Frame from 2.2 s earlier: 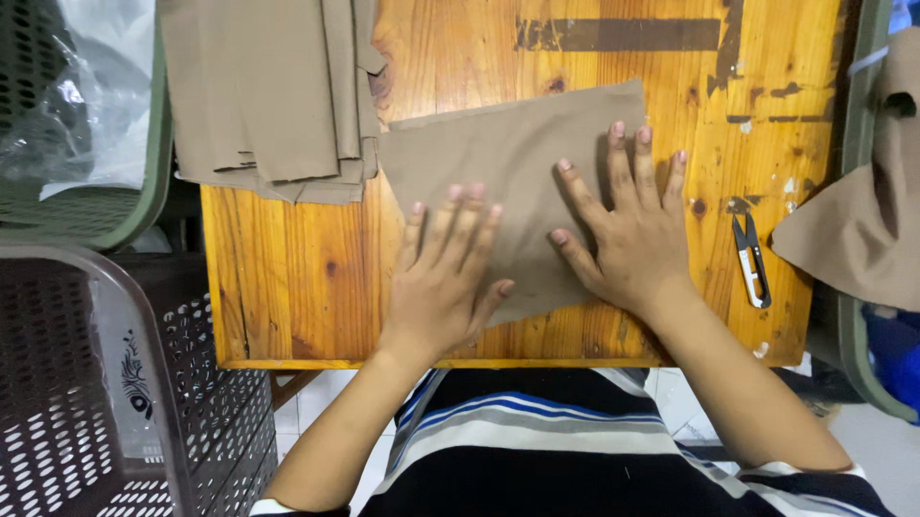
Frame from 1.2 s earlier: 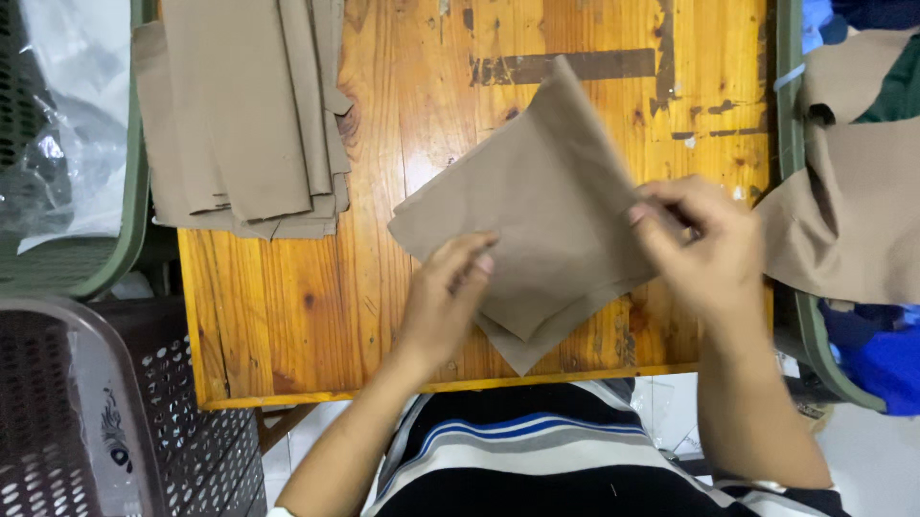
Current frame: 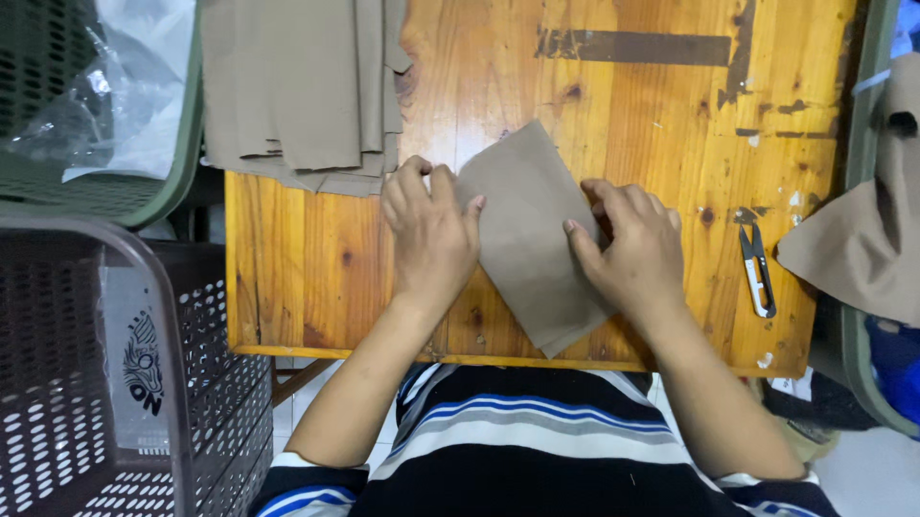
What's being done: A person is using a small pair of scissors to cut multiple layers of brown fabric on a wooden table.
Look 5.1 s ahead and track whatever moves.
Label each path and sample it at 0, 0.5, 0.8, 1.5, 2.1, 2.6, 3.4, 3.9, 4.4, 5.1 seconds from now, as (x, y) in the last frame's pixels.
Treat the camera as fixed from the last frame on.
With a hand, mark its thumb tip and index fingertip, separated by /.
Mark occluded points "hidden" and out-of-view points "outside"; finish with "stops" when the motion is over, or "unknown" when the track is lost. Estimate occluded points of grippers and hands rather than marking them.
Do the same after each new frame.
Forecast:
small folded brown fabric piece: (532, 237) (395, 167) (308, 71) (317, 60) (316, 51) (311, 94) stops
small black and white thread snips: (758, 270) (758, 270) (758, 270) (758, 270) (758, 270) (758, 270) (758, 270) (758, 270) (741, 241) (646, 255)
left hand: (481, 205)/(449, 185) (302, 93)/(235, 35) unknown
right hand: (572, 229)/(585, 187) (446, 181)/(467, 164) (328, 92)/(350, 36) (296, 42)/outside (385, 95)/(389, 30) outside (327, 184)/(348, 190) (420, 221)/(421, 215) (728, 227)/(749, 214) (649, 262)/(662, 258)

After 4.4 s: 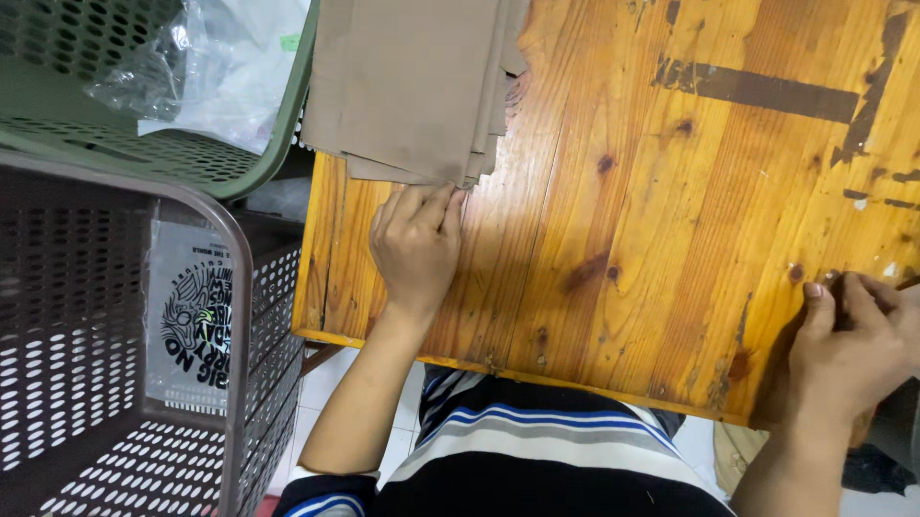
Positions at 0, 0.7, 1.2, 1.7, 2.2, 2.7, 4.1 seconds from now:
small black and white thread snips: (838, 302) (734, 301) (494, 190) (482, 199) (476, 197) (486, 205) (819, 307)
left hand: (457, 191)/(452, 190) (450, 206)/(455, 206) (452, 208)/(447, 212) (451, 204)/(445, 210) (451, 204)/(445, 209) (440, 220)/(431, 231) outside
right hand: (820, 284)/(847, 275) (734, 307)/(747, 305) (505, 196)/(492, 188) (482, 203)/(479, 193) (474, 191)/(480, 206) (491, 206)/(490, 214) (808, 317)/(829, 290)

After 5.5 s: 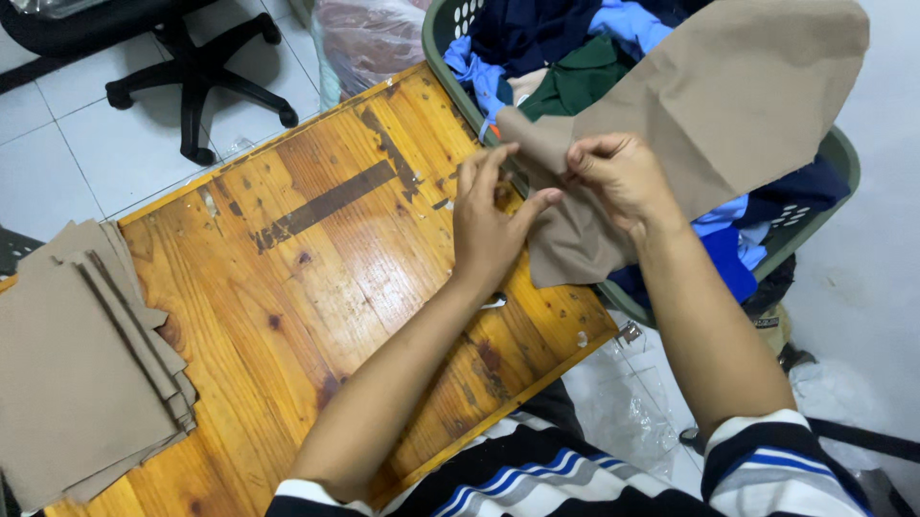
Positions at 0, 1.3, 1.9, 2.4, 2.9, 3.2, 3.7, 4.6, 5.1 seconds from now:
small black and white thread snips: (492, 302) (492, 302) (492, 302) (492, 302) (492, 302) (477, 303) (453, 304) (518, 267) (523, 275)
long tapered brown fabric panel: (543, 144) hidden (897, 366) (533, 327) (358, 382) (340, 348) (297, 285) (293, 355) (288, 354)
large creased brown fabric panel: (719, 115) (678, 156) (574, 172) stops
left hand: (550, 190)/(515, 153) (433, 114)/(434, 116) (582, 150)/(548, 110) (537, 315)/(544, 301) (134, 379)/(190, 351) (111, 420)/(110, 431) (129, 376)/(36, 372) (358, 362)/(353, 351) (404, 219)/(396, 209)

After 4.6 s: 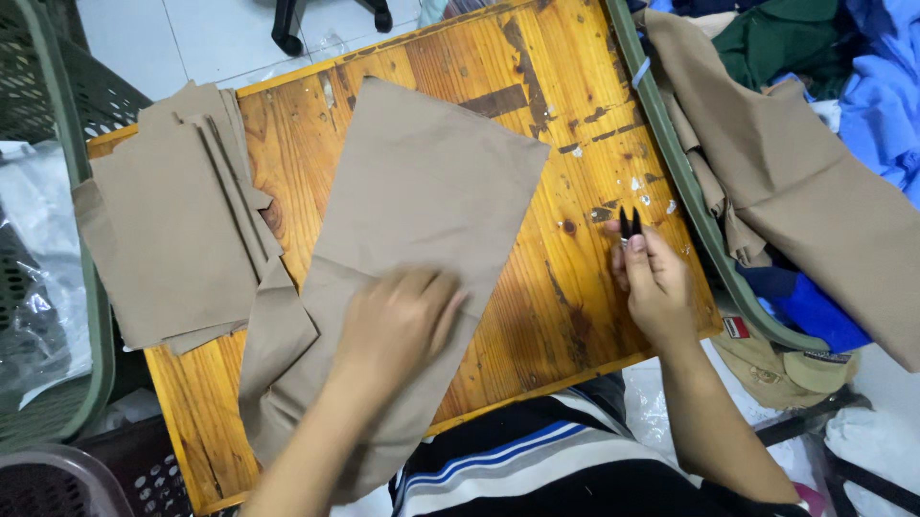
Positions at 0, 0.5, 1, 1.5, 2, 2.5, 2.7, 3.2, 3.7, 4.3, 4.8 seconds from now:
small black and white thread snips: (631, 237) (632, 247) (535, 181) (524, 176) (526, 155) (502, 176) (497, 168) (503, 196) (502, 203) (511, 196) (498, 199)
long tapered brown fabric panel: (395, 273) (382, 270) (378, 316) (401, 322) (398, 322) (389, 331) (389, 338) (380, 339) (387, 332) stops
left hand: (461, 296)/(453, 283) (532, 156)/(526, 143) (501, 223)/(454, 150) (458, 184)/(400, 143) (452, 200)/(430, 196) (448, 223)/(422, 194) (449, 224)/(431, 191) (444, 219)/(432, 198) (453, 217)/(443, 199) stops
right hand: (638, 238)/(606, 228) (627, 245)/(618, 225) (502, 213)/(510, 198) (476, 200)/(482, 195) (485, 169)/(485, 166) (488, 177)/(467, 170) (485, 175)/(470, 162) (472, 207)/(472, 187) (471, 217)/(473, 196) (477, 210)/(479, 193) (469, 209)/(470, 192)

